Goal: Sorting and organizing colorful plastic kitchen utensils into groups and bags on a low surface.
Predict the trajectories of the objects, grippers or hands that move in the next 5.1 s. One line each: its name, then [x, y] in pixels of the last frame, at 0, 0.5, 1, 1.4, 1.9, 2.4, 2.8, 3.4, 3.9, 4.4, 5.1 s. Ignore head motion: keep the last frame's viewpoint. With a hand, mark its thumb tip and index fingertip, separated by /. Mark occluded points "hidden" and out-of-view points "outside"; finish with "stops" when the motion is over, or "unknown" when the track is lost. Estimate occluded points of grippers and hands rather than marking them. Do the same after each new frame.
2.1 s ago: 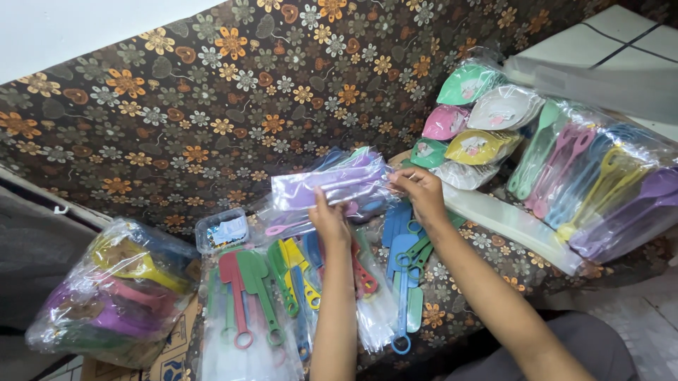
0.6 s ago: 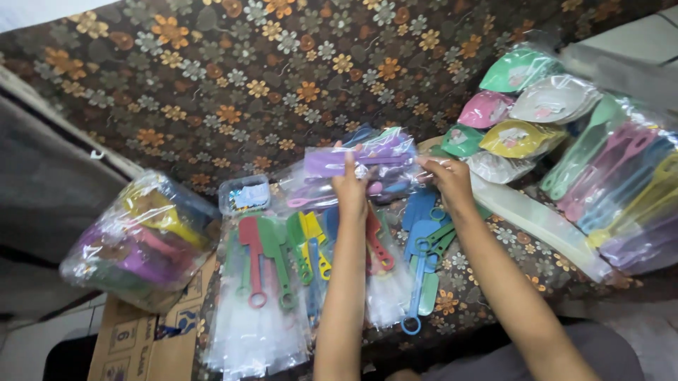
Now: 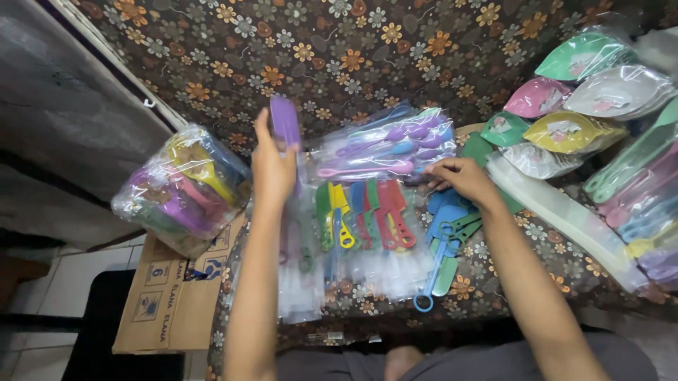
purple spatula set in clear bag: [290, 143] [289, 215] [292, 221] [307, 227] [312, 221] stops
clear plastic bag: hidden hidden hidden hidden hidden hidden hidden [551, 221] [482, 154] [422, 149] [414, 145]
left hand: [297, 149]/[265, 110] [311, 228]/[294, 203] [314, 228]/[315, 214] [323, 226]/[317, 211] [357, 294]/[357, 224] [380, 226]/[370, 204] [487, 194]/[477, 183] [559, 238]/[562, 236] [488, 134]/[487, 128] [369, 133]/[369, 137] [379, 137]/[375, 132]
right hand: [429, 170]/[426, 169] [427, 171]/[423, 170] [427, 173]/[421, 171] [420, 186]/[420, 184] [423, 182]/[422, 184] [422, 178]/[422, 178] [434, 162]/[434, 160] [437, 159]/[435, 158] [472, 139]/[463, 139] [532, 132]/[467, 135] [460, 143]/[465, 135]

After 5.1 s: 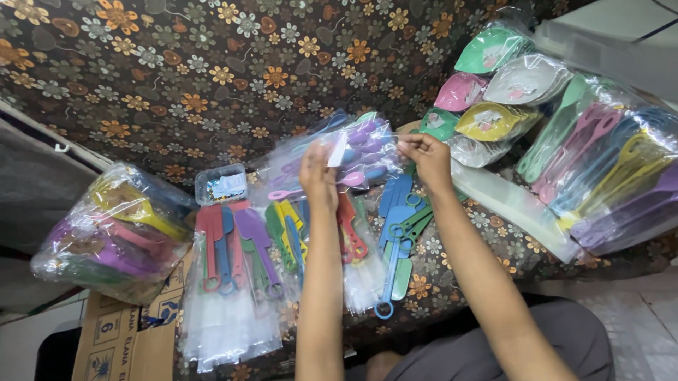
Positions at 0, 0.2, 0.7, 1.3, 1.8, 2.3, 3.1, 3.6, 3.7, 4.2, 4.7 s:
green spatula set: hidden hidden hidden [411, 157] [419, 135] [421, 123] [419, 135] [420, 140] [420, 142] [386, 150] [375, 143]
clear plastic bag: [355, 151] [357, 154] [353, 158] [344, 157] [342, 157] [339, 157] [335, 157] [333, 156] [335, 156] [345, 159] [347, 154]
left hand: [319, 149]/[316, 144] [346, 152]/[344, 145] [338, 152]/[337, 159] [332, 152]/[333, 158] [331, 152]/[333, 160] [320, 153]/[322, 158] [315, 154]/[318, 157] [316, 153]/[318, 156] [320, 153]/[322, 158] [350, 153]/[346, 158] [336, 153]/[332, 153]
right hand: [399, 144]/[402, 136] [395, 145]/[400, 137] [410, 136]/[405, 149] [397, 171]/[411, 158] [410, 143]/[414, 138] [436, 129]/[427, 122] [455, 135]/[449, 135] [454, 137]/[448, 136] [453, 138]/[447, 138] [413, 141]/[415, 132] [434, 127]/[448, 126]

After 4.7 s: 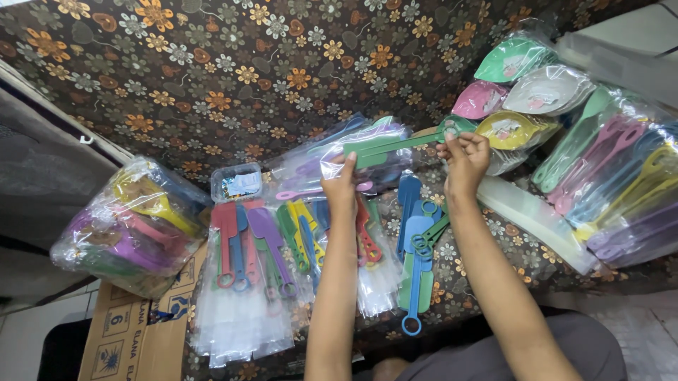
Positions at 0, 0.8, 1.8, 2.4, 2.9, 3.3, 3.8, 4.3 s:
green spatula set: [394, 146] [341, 158] [262, 120] [263, 267] [271, 262] stops
blue spatula set: [416, 268] [416, 268] [416, 268] [416, 268] [416, 268] [416, 227] [417, 204] [413, 212]
clear plastic bag: [366, 157] [349, 159] [273, 135] [266, 286] [275, 282] stops
left hand: [353, 155]/[348, 156] [375, 156]/[370, 159] [298, 148]/[262, 121] [274, 283]/[260, 246] [356, 242]/[342, 214] [417, 327]/[452, 262] [441, 240]/[445, 234] [543, 249]/[550, 230]
right hand: [451, 133]/[466, 133] [414, 146]/[413, 153] [397, 168]/[395, 163] [381, 179]/[381, 177] [402, 173]/[415, 173] [419, 164]/[424, 168] [412, 164]/[418, 161] [413, 173]/[412, 163]

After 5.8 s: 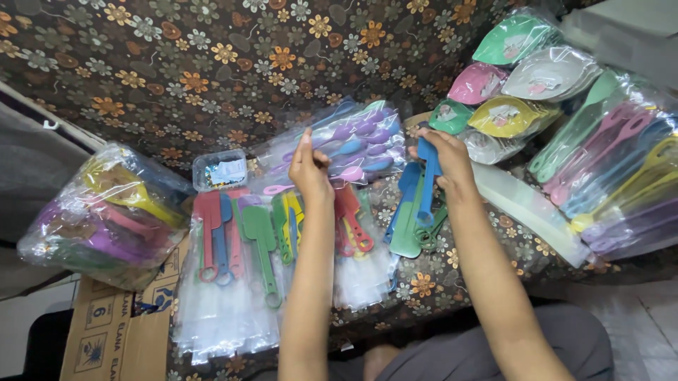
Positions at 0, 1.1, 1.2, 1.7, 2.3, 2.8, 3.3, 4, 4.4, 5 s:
blue spatula set: [428, 178] [417, 179] [416, 180] [421, 174] [409, 170] [403, 171] [397, 174] [402, 169] [395, 175] [397, 173]
clear plastic bag: [344, 153] [352, 150] [355, 150] [339, 150] [342, 154] [329, 152] stops
left hand: [307, 139]/[305, 131] [375, 151]/[372, 134] [371, 149]/[372, 140] [356, 146]/[359, 149] [363, 148]/[358, 156] [332, 142]/[337, 151] [333, 143]/[338, 151] [335, 143]/[333, 155] [323, 143]/[328, 157] [327, 143]/[329, 157]
right hand: [422, 129]/[420, 129] [390, 145]/[392, 145] [391, 146]/[392, 148] [405, 153]/[411, 123] [387, 156]/[386, 151] [389, 161]/[394, 128] [382, 165]/[381, 137] [389, 159]/[386, 145] [384, 168]/[379, 155] [383, 163]/[379, 153]

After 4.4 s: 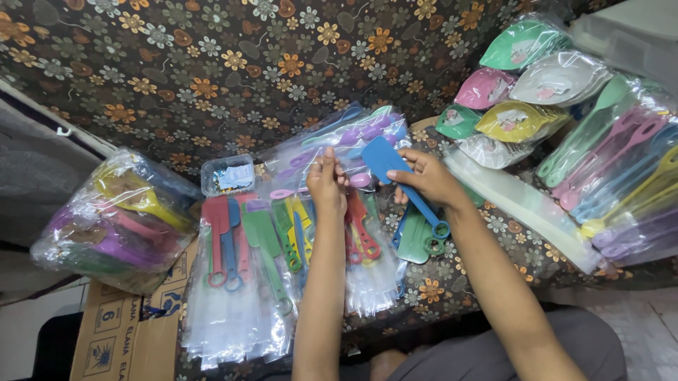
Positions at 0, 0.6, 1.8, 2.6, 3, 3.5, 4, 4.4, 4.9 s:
blue spatula set: [402, 182] [403, 180] [367, 163] [346, 150] [340, 150] [333, 154] [329, 147] [338, 148] [339, 146]
clear plastic bag: [331, 158] [331, 158] [335, 155] [334, 152] [336, 154] [335, 156] [342, 155] [352, 159] [355, 161]
left hand: [329, 150]/[334, 163] [333, 150]/[335, 164] [323, 153]/[324, 156] [315, 152]/[323, 164] [355, 153]/[357, 166] [306, 152]/[321, 149] [328, 152]/[345, 154] [347, 151]/[368, 150] [353, 145]/[367, 154]
right hand: [390, 175]/[385, 162] [390, 171]/[385, 160] [396, 173]/[391, 167] [409, 154]/[406, 156] [410, 158]/[404, 160] [394, 174]/[392, 177] [390, 174]/[387, 151] [381, 176]/[383, 141] [384, 171]/[383, 144]

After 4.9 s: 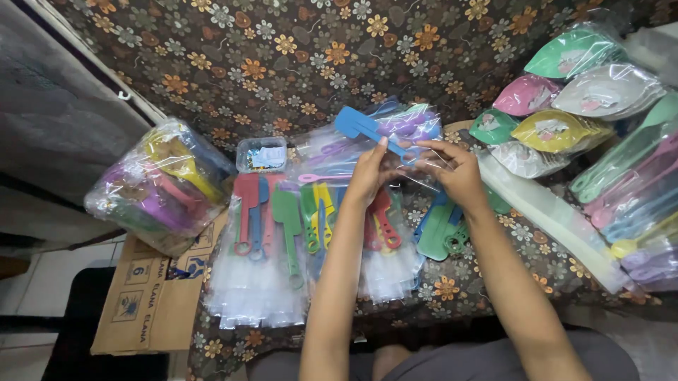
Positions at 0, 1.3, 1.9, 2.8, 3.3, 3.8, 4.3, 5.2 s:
blue spatula set: [375, 134] [293, 191] [285, 213] stops
dark blue spatula set: [429, 212] [429, 212] [429, 212] [429, 212] [429, 212] [429, 212] [429, 212] [446, 192]
clear plastic bag: [390, 150] [281, 242] [282, 235] stops
clear plastic bag: hidden hidden [556, 210] [443, 126] [411, 136] [401, 140] [397, 144] [388, 144]
left hand: [388, 136]/[400, 147] [284, 195]/[281, 201] [556, 208]/[553, 200] [443, 109]/[452, 110] [332, 131]/[381, 112] [395, 135]/[401, 130] [386, 133]/[384, 142] [375, 130]/[375, 142]
right hand: [415, 165]/[418, 139] [445, 156]/[450, 158] [441, 158]/[449, 149] [512, 112]/[460, 115] [454, 132]/[458, 122] [436, 142]/[443, 129] [447, 140]/[445, 143] [437, 175]/[465, 172]

